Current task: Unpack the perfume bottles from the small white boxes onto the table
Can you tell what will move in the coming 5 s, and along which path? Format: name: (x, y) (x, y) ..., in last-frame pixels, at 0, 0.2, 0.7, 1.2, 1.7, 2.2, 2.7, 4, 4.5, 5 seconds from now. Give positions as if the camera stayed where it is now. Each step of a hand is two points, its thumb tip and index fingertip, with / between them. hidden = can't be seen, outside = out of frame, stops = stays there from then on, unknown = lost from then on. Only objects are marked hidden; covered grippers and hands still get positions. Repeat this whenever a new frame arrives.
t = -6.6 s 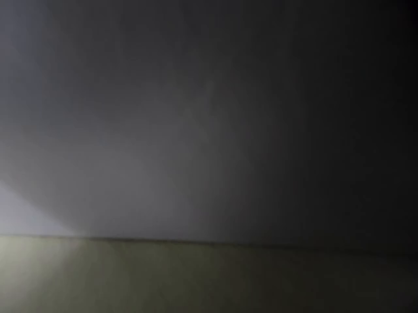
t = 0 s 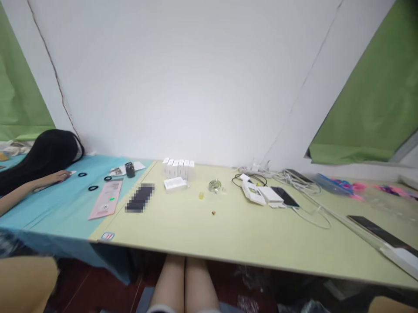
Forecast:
white perfume box with pink picture: (175, 184) (175, 184) (175, 184) (175, 184) (175, 184) (173, 185) (181, 194) (181, 188) (169, 195) (164, 197)
white cardboard insert: hidden hidden hidden hidden hidden hidden hidden (199, 185) (192, 190) (192, 190)
yellow bottle cap: (201, 196) (201, 196) (201, 196) (201, 196) (204, 201) (215, 197) stops
small gold spray nozzle: (214, 212) (214, 212) (214, 212) (214, 212) (219, 197) (224, 192) hidden hidden hidden hidden

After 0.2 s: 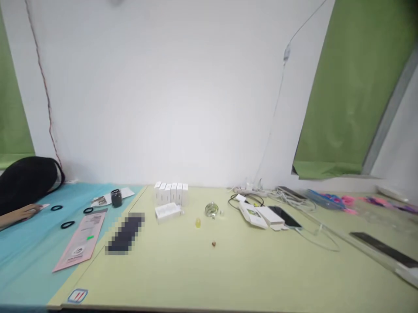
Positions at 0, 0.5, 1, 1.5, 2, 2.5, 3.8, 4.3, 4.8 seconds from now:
white perfume box with pink picture: (168, 211) (168, 211) (168, 211) (168, 211) (168, 207) (177, 217) (177, 210) (164, 220) (158, 222)
white cardboard insert: hidden hidden hidden hidden hidden hidden (197, 205) (190, 211) (190, 212)
yellow bottle cap: (198, 223) (198, 223) (198, 223) (204, 224) (215, 218) stops
small gold spray nozzle: (214, 243) (214, 243) (214, 243) (219, 218) (224, 211) hidden hidden hidden hidden

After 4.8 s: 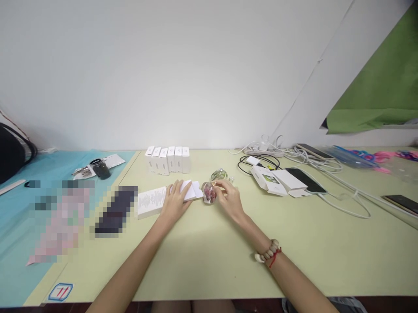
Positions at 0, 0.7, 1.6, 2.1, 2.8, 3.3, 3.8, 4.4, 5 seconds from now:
white perfume box with pink picture: (152, 201) (144, 201) (153, 190) (165, 200) (176, 199) (193, 197) (233, 163) (273, 177) (274, 177)
white cardboard insert: (191, 191) (184, 188) (196, 190) (300, 175) (291, 177) (297, 179) stops
round pink perfume bottle: (209, 192) (203, 187) (213, 182) stops
left hand: (190, 200)/(192, 184) (180, 200)/(170, 184) (185, 194)/(184, 177) (191, 207)/(187, 189) (184, 213)/(177, 188) (195, 206)/(192, 186) (183, 191)/(176, 175) (182, 192)/(183, 180) (207, 193)/(203, 176)
right hand: (217, 187)/(213, 184) (212, 186)/(206, 178) (200, 195)/(204, 180) (301, 177)/(318, 184) (292, 179)/(321, 177) (196, 200)/(212, 173) (239, 179)/(241, 174) (268, 192)/(276, 178) (220, 191)/(222, 188)

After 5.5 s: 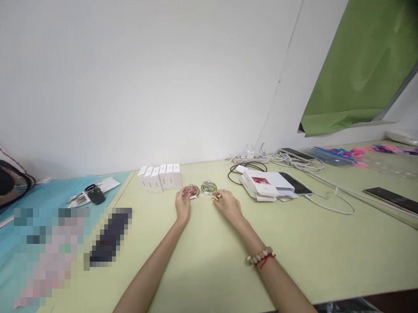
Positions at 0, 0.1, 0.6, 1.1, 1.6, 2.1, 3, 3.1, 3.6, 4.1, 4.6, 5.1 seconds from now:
white perfume box: (177, 176) (177, 176) (177, 176) (177, 176) (177, 176) (176, 174) (173, 206) (171, 206) (170, 208) (170, 206) (164, 205) (164, 205)
round pink perfume bottle: (191, 191) (191, 190) (196, 188) (200, 189) (198, 189) stops
left hand: (189, 193)/(187, 188) (190, 192)/(187, 186) (194, 191)/(192, 184) (200, 195)/(194, 182) (184, 221)/(184, 211) (182, 208)/(178, 199) (180, 213)/(167, 195) (177, 213)/(171, 196) (176, 216)/(177, 200) (176, 212)/(174, 197) (173, 211)/(169, 195) (174, 209)/(171, 195)
right hand: (216, 201)/(214, 197) (217, 199)/(216, 190) (211, 187)/(211, 181) (216, 178)/(216, 167) (178, 185)/(176, 170) (174, 178)/(175, 172) (174, 214)/(179, 198) (173, 214)/(175, 200) (177, 217)/(174, 204) (181, 211)/(178, 202) (175, 211)/(175, 202) (180, 208)/(176, 204)

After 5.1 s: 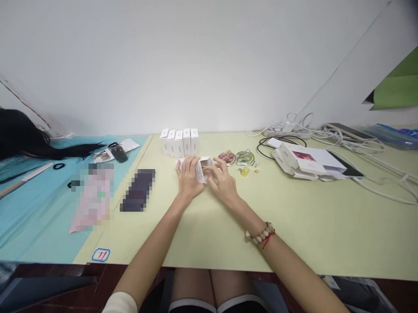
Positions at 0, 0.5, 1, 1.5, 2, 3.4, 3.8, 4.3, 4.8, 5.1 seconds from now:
white perfume box: (193, 170) (192, 172) (181, 168) (175, 165) stops
round pink perfume bottle: hidden hidden (206, 172) (210, 179) (211, 179) (213, 179) (214, 179) (214, 179) (209, 174) (210, 169)
yellow bottle cap: hidden hidden (217, 166) (212, 169) (214, 167) (271, 165) (268, 168) (264, 171) stops
left hand: (203, 175)/(201, 160) (202, 180)/(208, 164) (189, 177)/(197, 158) (219, 189)/(210, 160) (219, 187)/(217, 176) (224, 189)/(217, 173) (222, 187)/(215, 172) (222, 186)/(216, 173) (212, 178)/(205, 164) (205, 178)/(209, 172)
right hand: (211, 174)/(205, 170) (206, 179)/(205, 173) (221, 167)/(217, 162) (208, 173)/(208, 166) (213, 171)/(210, 161) (265, 167)/(271, 160) (258, 157)/(264, 153) (219, 165)/(216, 161) (253, 171)/(254, 169) (252, 172)/(251, 166)

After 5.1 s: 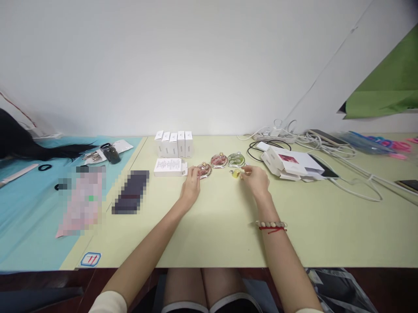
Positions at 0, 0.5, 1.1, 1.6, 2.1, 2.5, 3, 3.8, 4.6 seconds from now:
white perfume box: (168, 167) (168, 167) (168, 167) (168, 167) (176, 177) (183, 183) (180, 172) (187, 176) (197, 179)
white cardboard insert: hidden hidden hidden hidden hidden (200, 184) (219, 159) (322, 169) hidden
round pink perfume bottle: (204, 170) (206, 165) (203, 164) (205, 161) stops
left hand: (199, 179)/(202, 173) (206, 182)/(208, 171) (198, 167)/(198, 162) (203, 172)/(205, 165) (200, 184)/(188, 170) (203, 194)/(189, 174) (192, 180)/(180, 162) (195, 184)/(187, 166) (200, 186)/(197, 172)
right hand: (243, 174)/(242, 168) (244, 162)/(240, 158) (246, 163)/(241, 160) (246, 164)/(239, 161) (206, 177)/(199, 173) (202, 182)/(204, 186) (241, 156)/(235, 159) (331, 174)/(335, 167) unknown

